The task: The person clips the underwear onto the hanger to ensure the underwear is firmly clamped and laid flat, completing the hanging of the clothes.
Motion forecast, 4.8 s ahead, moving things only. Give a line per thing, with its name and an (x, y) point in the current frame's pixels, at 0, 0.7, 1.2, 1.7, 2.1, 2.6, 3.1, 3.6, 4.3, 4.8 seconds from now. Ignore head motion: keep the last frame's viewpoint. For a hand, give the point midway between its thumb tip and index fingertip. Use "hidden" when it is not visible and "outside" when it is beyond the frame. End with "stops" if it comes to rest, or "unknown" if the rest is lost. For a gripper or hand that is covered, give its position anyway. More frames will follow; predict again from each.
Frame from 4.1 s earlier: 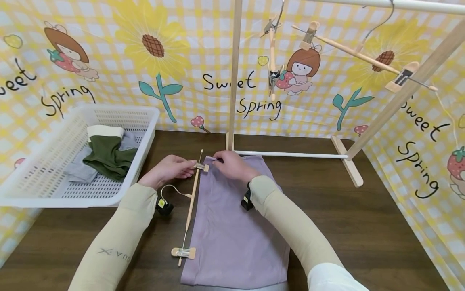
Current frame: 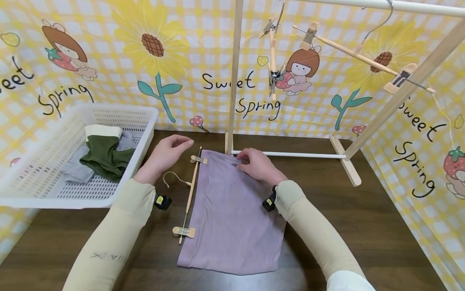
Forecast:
purple underwear: (231, 213) (232, 215) (232, 215) (232, 215) (232, 215) (232, 215) (236, 205) stops
left hand: (185, 141) (183, 144) (184, 162) (185, 203) (179, 225) (171, 233) (169, 224) (164, 224) (167, 227) (165, 223)
right hand: (230, 162) (228, 165) (223, 173) (217, 185) (210, 195) (199, 222) (190, 252) (190, 252) (187, 249) (198, 237)

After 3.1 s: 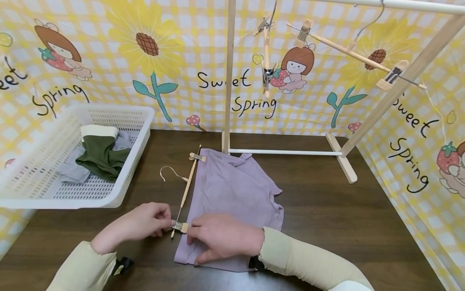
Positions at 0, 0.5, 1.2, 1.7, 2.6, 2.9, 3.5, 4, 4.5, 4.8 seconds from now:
purple underwear: (232, 204) (233, 205) (232, 205) (234, 203) (236, 198) (235, 198) (235, 199) (236, 199) stops
wooden clip hanger: (188, 184) (186, 183) (189, 183) (188, 182) (191, 176) stops
left hand: (166, 223) (161, 223) (164, 227) (162, 222) (165, 214) stops
right hand: (187, 250) (187, 250) (184, 248) (195, 236) (203, 230) (197, 233) (200, 231) (192, 239) (204, 220) (206, 226)

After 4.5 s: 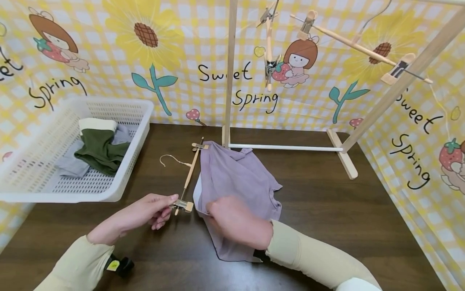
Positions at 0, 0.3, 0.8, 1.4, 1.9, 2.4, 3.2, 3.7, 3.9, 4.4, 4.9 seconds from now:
purple underwear: (238, 192) (239, 192) (235, 196) (236, 195) (236, 195) (238, 196) (236, 195) (234, 196) (234, 195) (232, 195) (222, 221)
left hand: (164, 207) (165, 208) (165, 207) (165, 208) (166, 209) (166, 210) (170, 209) (173, 211) (180, 204) (182, 200) (179, 203)
right hand: (204, 215) (206, 221) (189, 232) (192, 230) (197, 222) (209, 230) (198, 233) (189, 233) (187, 232) (186, 231) (195, 203)

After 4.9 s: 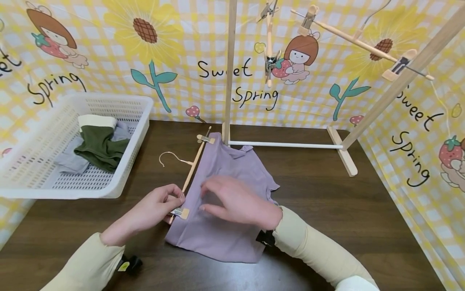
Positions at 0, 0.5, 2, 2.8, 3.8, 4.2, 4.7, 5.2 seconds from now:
purple underwear: (222, 218) (221, 218) (229, 201) (256, 171) (301, 146) (339, 128) (375, 101) (388, 82)
wooden clip hanger: (193, 168) (199, 169) (247, 159) (292, 137) (339, 121) (379, 100) (425, 61) (441, 30)
left hand: (179, 200) (179, 206) (196, 156) (208, 101) (225, 80) stops
right hand: (195, 200) (202, 168) (243, 154) (289, 133) (336, 115) (377, 95) (423, 58) (439, 25)

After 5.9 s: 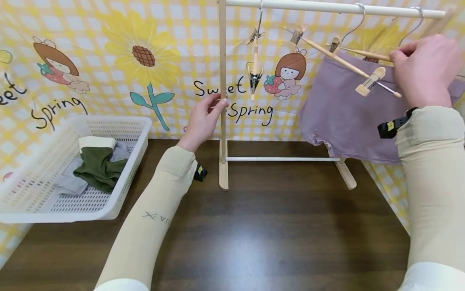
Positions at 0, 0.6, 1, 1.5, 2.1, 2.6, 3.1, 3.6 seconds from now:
purple underwear: (363, 109) (377, 110) stops
left hand: (219, 98) (219, 98) (219, 98) (219, 98) (219, 99) (202, 90) (154, 87) (119, 89)
right hand: (387, 52) (413, 18) (381, 30) (330, 77) (289, 129) (258, 143) (216, 155) (166, 178)

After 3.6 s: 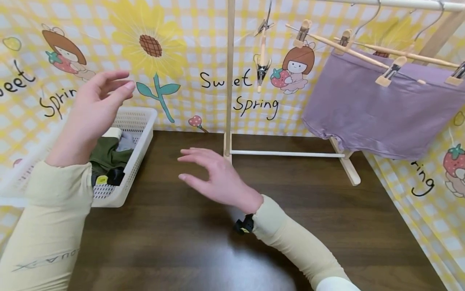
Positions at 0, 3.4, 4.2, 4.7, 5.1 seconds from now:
gray underwear: (126, 142) hidden hidden (116, 98) (158, 118)
green underwear with white waistband: (108, 154) hidden (128, 145) stops
right hand: (173, 168) (101, 207) (101, 207) (134, 164) (176, 128)

